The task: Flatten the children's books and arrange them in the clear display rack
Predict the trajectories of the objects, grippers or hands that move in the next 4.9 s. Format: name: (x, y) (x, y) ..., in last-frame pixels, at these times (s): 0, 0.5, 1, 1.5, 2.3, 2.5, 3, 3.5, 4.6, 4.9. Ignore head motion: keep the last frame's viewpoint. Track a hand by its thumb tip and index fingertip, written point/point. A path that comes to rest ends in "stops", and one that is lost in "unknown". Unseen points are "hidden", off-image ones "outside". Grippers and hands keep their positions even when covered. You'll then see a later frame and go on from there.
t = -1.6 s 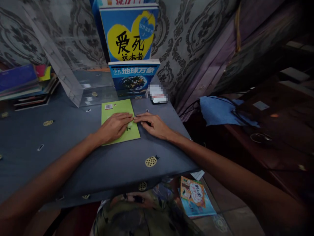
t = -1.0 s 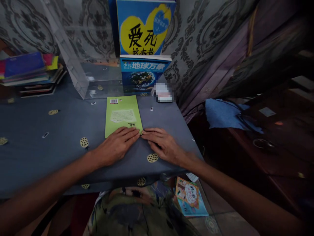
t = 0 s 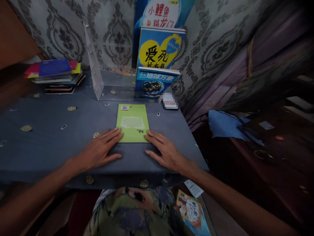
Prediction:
green paperback with a girl on the cover: (132, 122) (133, 153) (137, 158) (135, 109) (138, 120) stops
left hand: (120, 154)/(125, 133) (106, 180)/(123, 174) (106, 188)/(122, 175) (120, 118)/(121, 114) (128, 123)/(125, 113) (126, 117)/(125, 114) (126, 108)/(129, 105) (127, 107)/(129, 104) (129, 106)/(130, 105) (136, 108)/(142, 106)
right hand: (147, 150)/(143, 136) (156, 190)/(146, 182) (167, 178)/(155, 171) (151, 123)/(146, 124) (148, 119)/(151, 121) (152, 117)/(150, 118) (130, 109)/(125, 103) (136, 111)/(136, 103) (151, 106)/(145, 101) (152, 105)/(145, 99)

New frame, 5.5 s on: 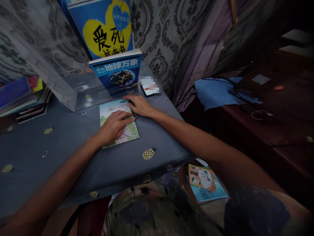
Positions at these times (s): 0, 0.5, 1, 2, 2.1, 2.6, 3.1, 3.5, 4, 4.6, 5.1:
green paperback with a girl on the cover: (119, 121) (119, 121) (119, 121) (119, 121) (119, 121) (119, 121) (107, 128) stops
left hand: (125, 123)/(136, 120) (127, 142)/(140, 140) (116, 148)/(127, 144) (106, 153)/(118, 146) (113, 152)/(124, 146) (134, 132)/(135, 128) (128, 129)/(126, 129) (123, 122)/(121, 122) (122, 119)/(120, 124) stops
right hand: (129, 104)/(121, 99) (127, 108)/(120, 104) (134, 148)/(122, 144) (142, 150)/(130, 146) (142, 150)/(130, 146) (141, 129)/(129, 121) (129, 104)/(123, 102) (133, 103)/(126, 101) (134, 102)/(127, 100) (133, 101)/(126, 99) (130, 108)/(128, 108)

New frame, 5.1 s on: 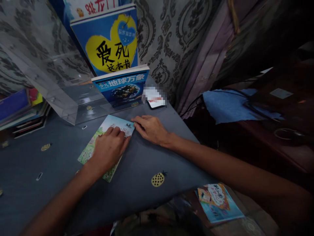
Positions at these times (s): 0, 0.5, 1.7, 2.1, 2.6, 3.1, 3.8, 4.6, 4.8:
green paperback with a girl on the cover: (107, 145) (116, 144) (114, 145) (114, 145) (114, 145) (115, 148) (123, 145) (106, 66) (105, 56)
left hand: (126, 136)/(122, 139) (111, 137)/(105, 135) (127, 170)/(131, 164) (130, 174)/(133, 164) (105, 141)/(105, 132) (95, 135)/(91, 126) (107, 136)/(108, 126) (86, 65)/(89, 62) (86, 61)/(86, 54)
right hand: (134, 124)/(131, 122) (130, 121)/(125, 121) (143, 164)/(129, 160) (140, 174)/(131, 169) (122, 133)/(120, 122) (124, 144)/(123, 129) (131, 129)/(131, 125) (132, 63)/(132, 64) (132, 54)/(132, 57)

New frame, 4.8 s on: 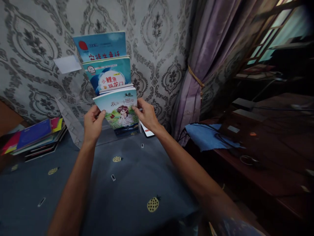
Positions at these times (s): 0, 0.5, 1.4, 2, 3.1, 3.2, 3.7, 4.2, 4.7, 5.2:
green paperback with a girl on the cover: (119, 111) (118, 113) (119, 115) (121, 117) (124, 122) stops
left hand: (107, 111)/(107, 106) (106, 113)/(106, 108) (107, 114)/(106, 110) (109, 115)/(107, 112) (110, 120)/(110, 120) stops
right hand: (132, 107)/(133, 108) (131, 109)/(130, 107) (131, 110)/(132, 108) (132, 112)/(131, 109) (136, 116)/(137, 115) stops

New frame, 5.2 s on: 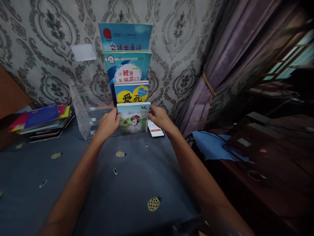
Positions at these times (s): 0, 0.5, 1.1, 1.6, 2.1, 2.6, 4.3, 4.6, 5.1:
thin dark blue booklet: (42, 115) (42, 115) (42, 115) (42, 115) (41, 114) (32, 123) (73, 165) (95, 173) (115, 172)
left hand: (119, 114)/(119, 114) (121, 116)/(120, 113) (117, 115)/(116, 109) (64, 122)/(64, 120) (56, 121)/(50, 116) (44, 128)/(48, 126) (74, 154)/(71, 150) (90, 159)/(90, 151) (109, 164)/(107, 161)
right hand: (148, 114)/(145, 111) (149, 115)/(145, 112) (156, 101)/(149, 97) (106, 158)/(101, 163) (103, 173)/(101, 177) (103, 173)/(101, 177) (94, 182)/(92, 176) (95, 202)/(94, 181) (119, 179)/(112, 175)

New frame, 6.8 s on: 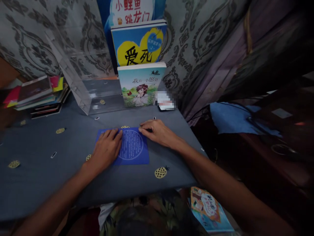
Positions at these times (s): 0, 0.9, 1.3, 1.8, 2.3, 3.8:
thin dark blue booklet: (122, 146) (122, 146) (122, 146) (122, 146) (122, 146) (128, 150)
left hand: (120, 139)/(122, 132) (135, 147)/(148, 144) (129, 160)/(149, 160) (114, 172)/(133, 164) (82, 178)/(99, 164) (114, 152)/(112, 141)

